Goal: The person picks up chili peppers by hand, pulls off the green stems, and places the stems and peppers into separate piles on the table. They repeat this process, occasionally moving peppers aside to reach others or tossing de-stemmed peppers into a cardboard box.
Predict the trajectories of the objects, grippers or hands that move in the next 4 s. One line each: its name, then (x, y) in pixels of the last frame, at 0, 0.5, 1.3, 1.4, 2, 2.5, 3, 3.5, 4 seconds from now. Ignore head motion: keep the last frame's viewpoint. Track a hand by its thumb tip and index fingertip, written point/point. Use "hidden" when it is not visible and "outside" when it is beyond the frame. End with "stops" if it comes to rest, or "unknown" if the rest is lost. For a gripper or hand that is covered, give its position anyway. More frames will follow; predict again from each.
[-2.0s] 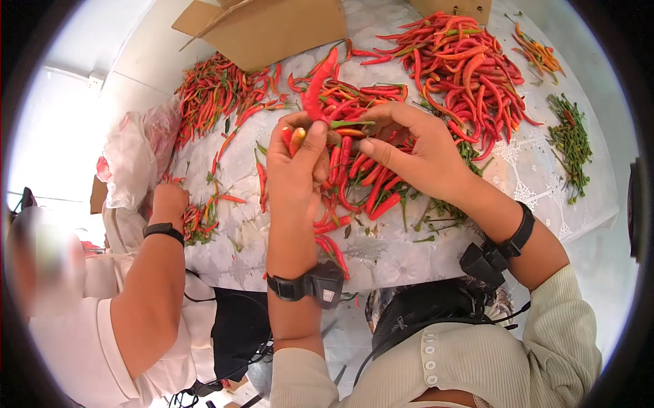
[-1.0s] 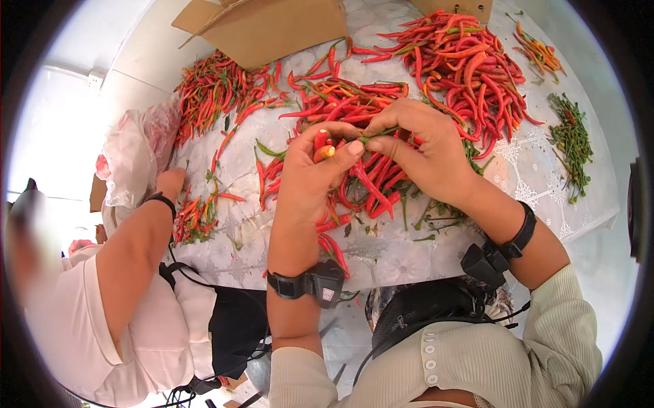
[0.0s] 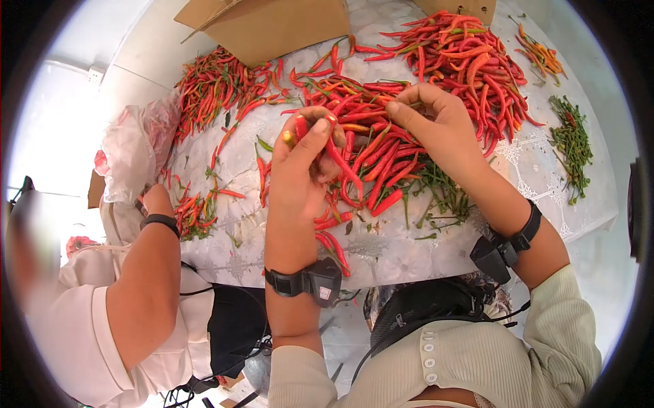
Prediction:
bunch of red chili peppers: (296, 133) (296, 129) (274, 129) (281, 129) (312, 131) (331, 139) (341, 144) stops
long red chili pepper: (343, 166) (345, 141) (304, 155) (302, 166) (326, 179) hidden hidden hidden hidden
orange-red chili pepper: hidden hidden (364, 103) (369, 99) (346, 120) (354, 169) (346, 187) stops
left hand: (321, 124)/(324, 115) (314, 119)/(314, 114) (283, 111)/(295, 111) (297, 113)/(301, 115) (334, 120)/(333, 110) (356, 138)/(354, 122) (369, 147)/(364, 133) (370, 153)/(367, 136) (370, 154)/(367, 137)
right hand: (393, 107)/(396, 112) (388, 146)/(379, 137) (400, 106)/(403, 96) (402, 99)/(403, 97) (375, 133)/(376, 133) (381, 120)/(377, 116) (381, 133)/(384, 138) (382, 131)/(384, 140) (384, 129)/(379, 136)

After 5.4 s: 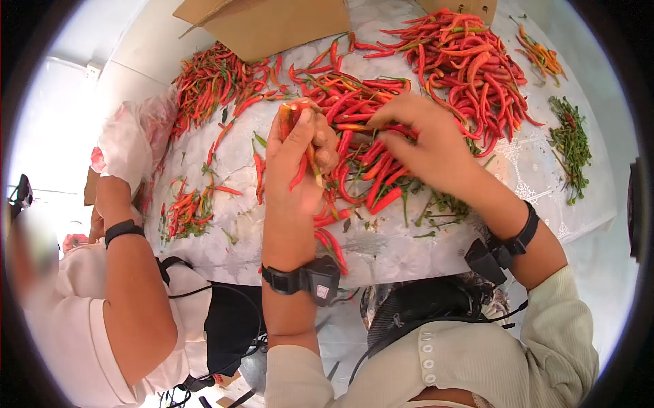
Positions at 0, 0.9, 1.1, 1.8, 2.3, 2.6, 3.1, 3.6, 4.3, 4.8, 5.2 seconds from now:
bunch of red chili peppers: (297, 138) (344, 136) (333, 135) (289, 128) (319, 131) (334, 135) (333, 141) (339, 143) (298, 147) (293, 145) (316, 132)
orange-red chili pepper: (313, 163) (358, 171) (340, 170) hidden hidden hidden hidden hidden hidden hidden hidden
slender red chili pepper: hidden (369, 162) (348, 147) hidden hidden hidden hidden hidden hidden hidden hidden
bright red chili pepper: hidden hidden hidden (381, 96) (357, 154) (367, 172) (354, 181) (354, 184) (312, 162) hidden hidden
green chili stem: hidden hidden hidden (353, 83) (358, 99) (384, 116) (391, 125) (387, 118) hidden hidden hidden
left hand: (303, 112)/(310, 108) (360, 121)/(356, 115) (339, 112)/(345, 116) (318, 118)/(313, 113) (338, 121)/(342, 109) (357, 136)/(363, 121) (365, 146)/(358, 125) (368, 153)/(366, 131) (294, 118)/(303, 112) (292, 111)/(293, 115) (349, 121)/(336, 116)
right hand: (390, 135)/(383, 119) (376, 134)/(382, 125) (377, 151)/(383, 137) (397, 100)/(399, 96) (372, 153)/(379, 137) (380, 131)/(380, 119) (379, 137)/(383, 123) (381, 123)/(374, 133) (387, 148)/(387, 136) (376, 165)/(377, 150) (378, 131)/(371, 125)

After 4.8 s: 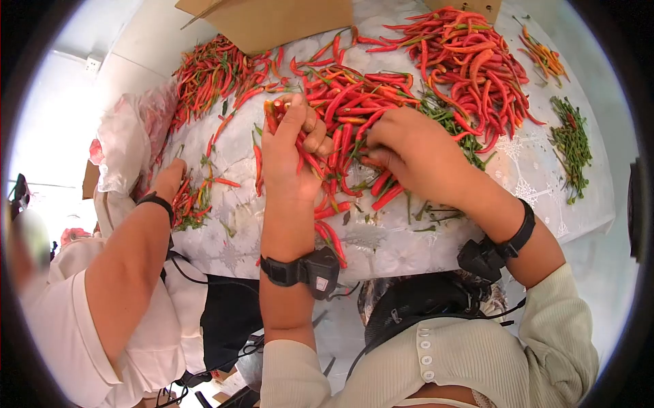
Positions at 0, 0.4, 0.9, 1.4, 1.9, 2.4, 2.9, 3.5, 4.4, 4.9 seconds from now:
bunch of red chili peppers: (294, 135) (318, 122) (332, 128) (341, 134) (337, 132) (299, 145) (306, 148) (310, 144) (335, 131) (339, 137)
small orange-red chili pepper: hidden (359, 152) (349, 162) (348, 171) (343, 174) hidden hidden hidden hidden hidden
green chili stem: hidden (376, 113) (378, 116) (382, 115) (395, 115) hidden hidden hidden hidden hidden
red chili pepper: hidden hidden hidden hidden hidden hidden hidden (373, 167) (360, 152) (373, 143)
left hand: (295, 101)/(295, 105) (352, 112)/(338, 107) (366, 132)/(358, 116) (370, 142)/(365, 124) (363, 135)/(360, 120) (310, 112)/(308, 105) (310, 107)/(319, 108) (311, 106)/(322, 105) (368, 133)/(362, 119) (372, 146)/(368, 128)
right hand: (378, 158)/(379, 143) (381, 122)/(374, 117) (379, 127)/(372, 117) (379, 122)/(374, 127) (393, 111)/(385, 115) (387, 141)/(388, 130) (395, 171)/(391, 160) (388, 161)/(382, 148) (382, 118)/(377, 114) (387, 113)/(378, 123)

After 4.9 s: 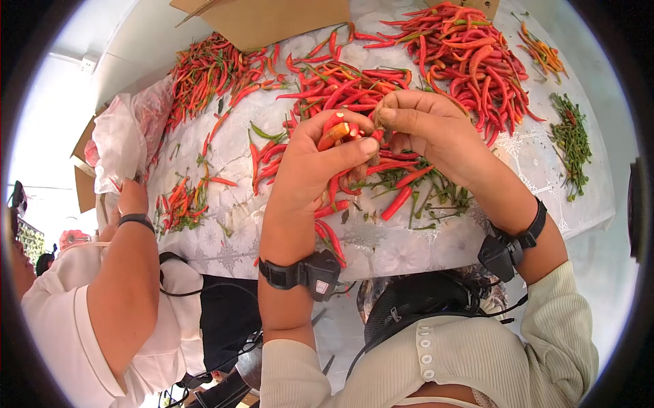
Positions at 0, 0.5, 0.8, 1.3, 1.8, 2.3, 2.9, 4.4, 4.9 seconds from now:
bunch of red chili peppers: (337, 134) (338, 134) (315, 138) (306, 147) (310, 140) (304, 139) (299, 144) (319, 138) (321, 140)
red chili pepper: (372, 140) (372, 139) (328, 138) hidden hidden hidden hidden hidden hidden
long red chili pepper: (388, 166) (388, 166) (388, 166) (374, 174) (358, 106) (335, 125) (308, 147) hidden hidden
dark red chili pepper: hidden hidden hidden hidden hidden (390, 154) (373, 154) (371, 128) (355, 121)
left hand: (371, 144)/(367, 124) (366, 145)/(366, 126) (327, 110)/(327, 95) (306, 103)/(306, 104) (326, 106)/(323, 99) (290, 100)/(303, 99) (282, 104)/(292, 104) (343, 118)/(331, 97) (358, 133)/(339, 106)
right hand: (386, 109)/(377, 119) (392, 101)/(383, 115) (394, 108)/(396, 108) (395, 170)/(395, 158) (378, 121)/(379, 125) (383, 120)/(390, 120) (394, 163)/(397, 145) (377, 121)/(373, 127) (373, 133)/(364, 127)

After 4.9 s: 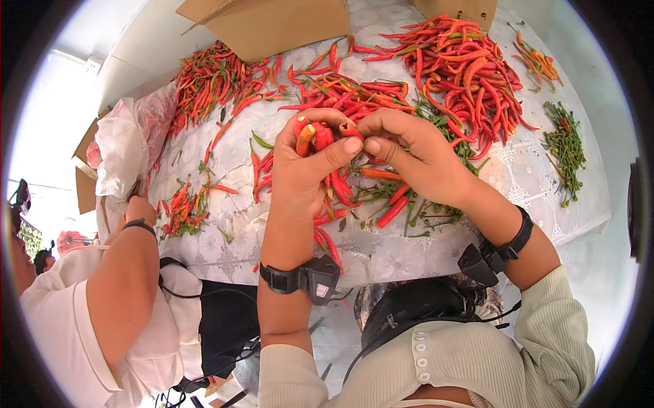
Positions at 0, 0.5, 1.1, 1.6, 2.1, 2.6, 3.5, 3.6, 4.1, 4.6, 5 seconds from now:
bunch of red chili peppers: (321, 151) (312, 153) (299, 147) (303, 152) (296, 148) (291, 149) (290, 144) (289, 146) (289, 146) (329, 127) (409, 1)
dark red chili pepper: (353, 134) (353, 134) (340, 123) (336, 124) (467, 30) (420, 24) outside hidden hidden hidden hidden
left hand: (355, 145)/(338, 119) (353, 148)/(333, 121) (319, 123)/(311, 107) (312, 122)/(311, 107) (291, 114)/(292, 108) (290, 115)/(291, 110) (293, 115)/(292, 112) (290, 115)/(288, 112) (286, 114)/(286, 108) (330, 93)/(328, 87) outside
right hand: (369, 144)/(361, 139) (376, 148)/(367, 128) (378, 141)/(366, 124) (378, 150)/(373, 132) (497, 63)/(493, 54) (458, 46)/(449, 52) outside outside (385, 86)/(377, 69) (403, 135)/(403, 117) (406, 139)/(404, 128)

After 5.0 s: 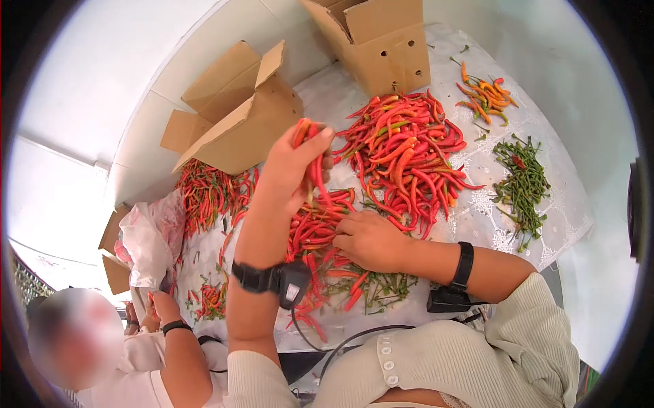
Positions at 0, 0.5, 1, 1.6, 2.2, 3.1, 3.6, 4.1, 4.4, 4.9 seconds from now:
bunch of red chili peppers: (312, 155) (329, 144) (410, 99) hidden hidden hidden hidden hidden hidden hidden
red chili pepper: hidden hidden hidden (324, 241) (311, 239) (322, 278) (321, 287) stops
green chili stem: hidden hidden hidden hidden (300, 226) (336, 242) (339, 240) (336, 247) (335, 248) (334, 242)
left hand: (326, 132)/(326, 131) (321, 127)/(326, 125) (415, 100)/(400, 92) (270, 216)/(280, 207) (307, 240)/(312, 230) (330, 253)/(331, 246) (332, 262)/(333, 253) (333, 266)/(334, 258) (333, 270)/(333, 265) (331, 261)/(332, 254)
right hand: (347, 251)/(344, 243) (350, 254)/(346, 246) (349, 249)/(349, 243) (339, 243)/(335, 233) (320, 250)/(324, 244) (335, 249)/(337, 244) (336, 250)/(340, 251) (334, 252)/(342, 257) (335, 254)/(343, 260) (333, 254)/(336, 254)

